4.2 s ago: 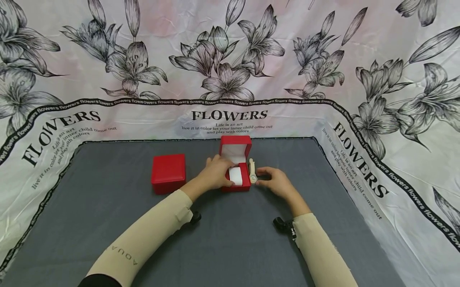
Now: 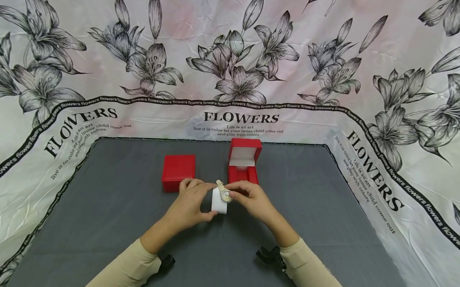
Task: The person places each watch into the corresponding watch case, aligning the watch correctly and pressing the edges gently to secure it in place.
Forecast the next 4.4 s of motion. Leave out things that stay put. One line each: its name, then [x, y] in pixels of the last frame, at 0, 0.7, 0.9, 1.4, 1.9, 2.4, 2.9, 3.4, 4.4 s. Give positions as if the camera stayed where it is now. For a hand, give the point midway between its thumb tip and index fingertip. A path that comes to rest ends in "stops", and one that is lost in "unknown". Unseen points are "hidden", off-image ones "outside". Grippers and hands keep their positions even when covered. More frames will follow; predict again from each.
cream-strap wristwatch: [224, 193] [218, 183] [218, 183] [220, 181] [219, 181] [217, 181] [221, 192] [222, 194] [221, 198]
white watch cushion: [219, 201] [214, 188] [214, 188] [215, 186] [213, 185] [212, 183] [216, 192] [218, 194] [222, 198]
left hand: [220, 199] [214, 188] [214, 187] [214, 187] [212, 187] [212, 185] [216, 193] [218, 194] [222, 198]

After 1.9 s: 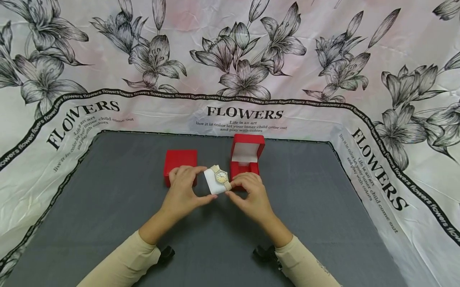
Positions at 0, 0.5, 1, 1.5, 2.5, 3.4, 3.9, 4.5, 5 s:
cream-strap wristwatch: [221, 177] [219, 177] [224, 188] [225, 190] [224, 194] [222, 193] [224, 192] [225, 187] [236, 179]
white watch cushion: [216, 181] [214, 180] [219, 188] [221, 190] [225, 194] [221, 192] [224, 191] [225, 187] [236, 180]
left hand: [215, 183] [214, 181] [219, 189] [221, 190] [224, 194] [222, 192] [224, 192] [225, 187] [236, 180]
right hand: [231, 189] [230, 191] [230, 188] [232, 191] [231, 194] [225, 194] [227, 194] [233, 187] [244, 180]

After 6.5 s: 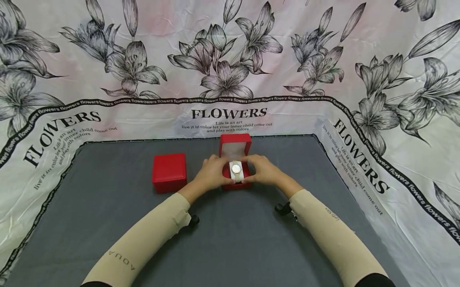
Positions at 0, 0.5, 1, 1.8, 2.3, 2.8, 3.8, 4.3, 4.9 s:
left hand: [238, 170] [238, 171] [238, 171] [238, 172] [231, 165] [221, 144] [228, 142] [228, 149] [230, 153]
right hand: [244, 170] [243, 170] [244, 171] [243, 171] [251, 166] [259, 146] [253, 141] [254, 149] [253, 151]

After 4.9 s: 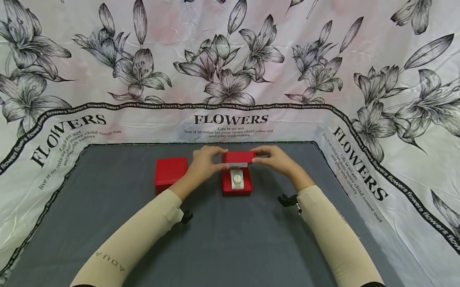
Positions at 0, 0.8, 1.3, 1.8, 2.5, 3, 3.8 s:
left hand: [231, 157] [230, 159] [231, 165] [231, 171] [230, 179] [231, 182] [231, 178]
right hand: [254, 156] [255, 160] [256, 166] [256, 172] [255, 181] [255, 183] [254, 177]

